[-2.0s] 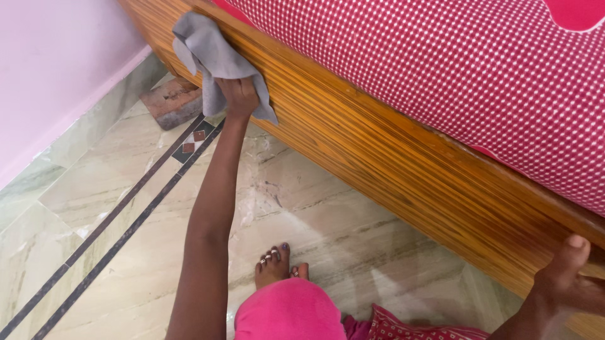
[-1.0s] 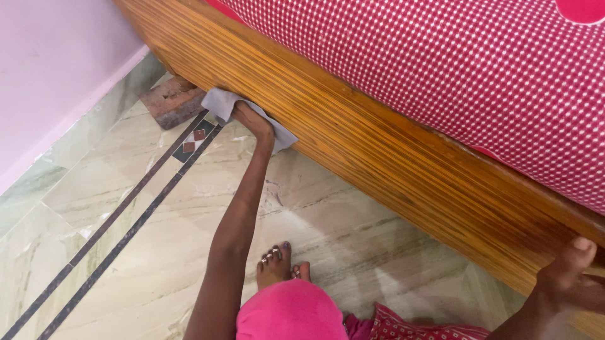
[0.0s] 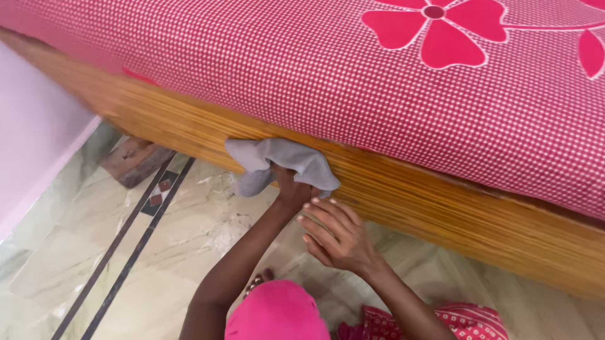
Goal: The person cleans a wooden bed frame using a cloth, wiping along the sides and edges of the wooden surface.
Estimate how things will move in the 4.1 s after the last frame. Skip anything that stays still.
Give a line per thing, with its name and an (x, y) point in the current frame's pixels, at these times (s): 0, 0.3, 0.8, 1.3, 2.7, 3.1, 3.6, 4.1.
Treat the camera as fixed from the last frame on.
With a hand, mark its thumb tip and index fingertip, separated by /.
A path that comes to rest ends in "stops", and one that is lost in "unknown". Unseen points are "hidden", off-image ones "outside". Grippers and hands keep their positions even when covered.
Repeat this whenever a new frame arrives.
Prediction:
gray cleaning cloth: (281, 161) (280, 159) (263, 146) (370, 179) (490, 217) (569, 234) (460, 195) (554, 222)
left hand: (310, 166)/(302, 148) (316, 179)/(314, 165) (342, 159)/(348, 156) (340, 153)/(345, 136) (332, 171)/(322, 134) (332, 171)/(321, 131) (336, 173)/(327, 135) (337, 172)/(326, 133)
right hand: (306, 232)/(302, 218) (284, 200)/(291, 163) (294, 146)/(300, 129) (362, 181)/(379, 166) (472, 198)/(507, 191) (530, 205)/(567, 206) (436, 170)/(438, 156) (531, 196)/(545, 184)

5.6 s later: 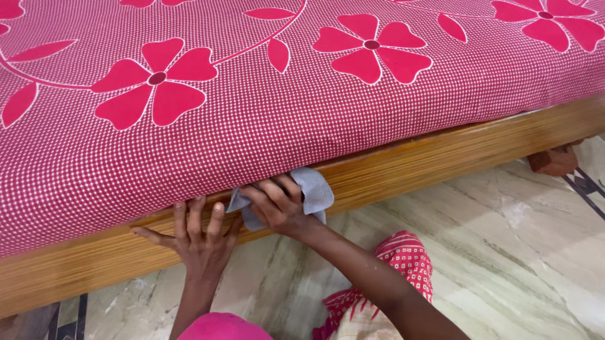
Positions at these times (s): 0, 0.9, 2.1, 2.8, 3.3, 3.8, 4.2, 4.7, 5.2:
gray cleaning cloth: (288, 196) (449, 145) (295, 203) (428, 164) (383, 174) (312, 194) (315, 195) (300, 196) (373, 173)
left hand: (242, 216)/(218, 206) (242, 217)/(215, 197) (239, 219)/(214, 203) (239, 216)/(211, 197) (237, 216)/(208, 196) (238, 216)/(215, 199) stops
right hand: (252, 197)/(245, 186) (439, 133)/(449, 121) (276, 202)/(266, 193) (422, 144)/(457, 129) (362, 168)/(384, 154) (289, 197)/(283, 191) (291, 189)/(282, 182) (278, 183)/(270, 176) (359, 165)/(366, 150)

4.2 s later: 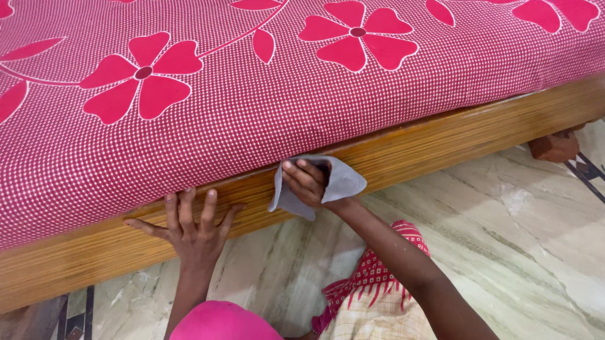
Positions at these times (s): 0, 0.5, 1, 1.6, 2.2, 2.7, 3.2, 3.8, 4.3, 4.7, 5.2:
gray cleaning cloth: (314, 185) (298, 187) (372, 163) (320, 186) (267, 205) (330, 176) (378, 160) (489, 124) (455, 139) (373, 163) (322, 182)
left hand: (236, 210)/(213, 193) (237, 209)/(213, 191) (235, 210)/(209, 192) (241, 213)/(218, 203) (236, 211)/(213, 208) (237, 210)/(213, 201) (237, 213)/(211, 197) (233, 213)/(203, 196) (230, 214)/(201, 193) (231, 210)/(200, 193) (233, 213)/(206, 201)
right hand: (290, 180)/(281, 173) (277, 173)/(268, 166) (357, 155)/(365, 139) (301, 176)/(304, 165) (237, 192)/(225, 186) (317, 167)/(322, 154) (368, 146)/(378, 134) (493, 110)/(517, 99) (455, 119)/(466, 112) (353, 158)/(375, 137) (293, 186)/(316, 163)

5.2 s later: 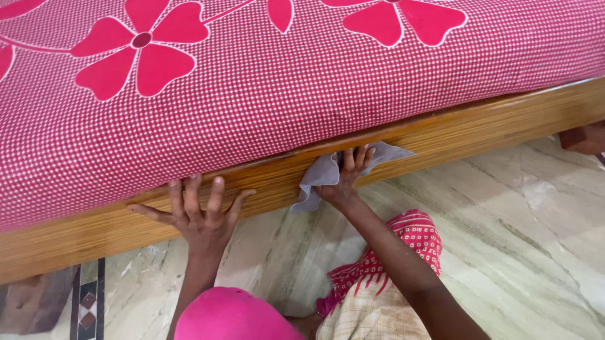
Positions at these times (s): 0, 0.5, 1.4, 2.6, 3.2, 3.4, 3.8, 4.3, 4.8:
gray cleaning cloth: (340, 168) (306, 182) (440, 142) (463, 158) (494, 128) (461, 137) (380, 154) (356, 169) (458, 135)
left hand: (245, 194)/(219, 181) (247, 195)/(223, 180) (234, 204)/(205, 183) (232, 193)/(197, 173) (236, 198)/(216, 176) (241, 200)/(214, 177) (244, 197)/(210, 177) (241, 199)/(210, 176) (235, 200)/(213, 182)
right hand: (309, 170)/(335, 148) (274, 185)/(270, 170) (422, 135)/(455, 113) (481, 138)/(491, 130) (495, 116)/(514, 99) (465, 122)/(487, 104) (360, 144)/(395, 124) (331, 167)/(336, 150) (444, 130)/(470, 114)

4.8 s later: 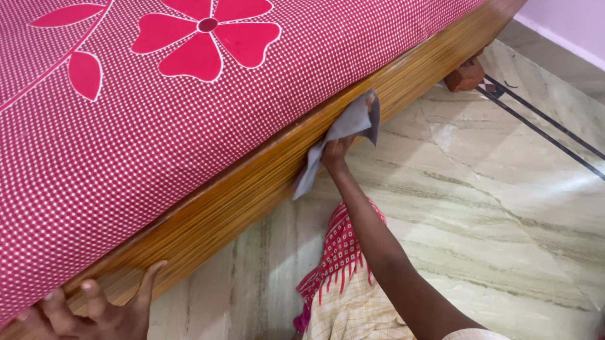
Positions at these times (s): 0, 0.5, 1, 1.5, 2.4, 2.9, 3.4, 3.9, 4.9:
gray cleaning cloth: (344, 132) (346, 143) (335, 173) (300, 173) (301, 187) (321, 172) (295, 175) (231, 225) (319, 179)
left hand: (144, 287)/(94, 288) (144, 292)/(94, 292) (140, 286)/(93, 285) (144, 285)/(83, 290) (147, 279)/(82, 283) (145, 279)/(80, 281) (147, 279)/(84, 289) (147, 290)/(89, 293) (144, 284)/(83, 288)
right hand: (331, 132)/(346, 110) (360, 123)/(373, 112) (336, 149)/(352, 130) (278, 171)/(303, 144) (297, 179)/(313, 165) (324, 152)/(336, 143) (278, 175)/(288, 156) (200, 235)/(205, 210) (290, 179)/(271, 182)

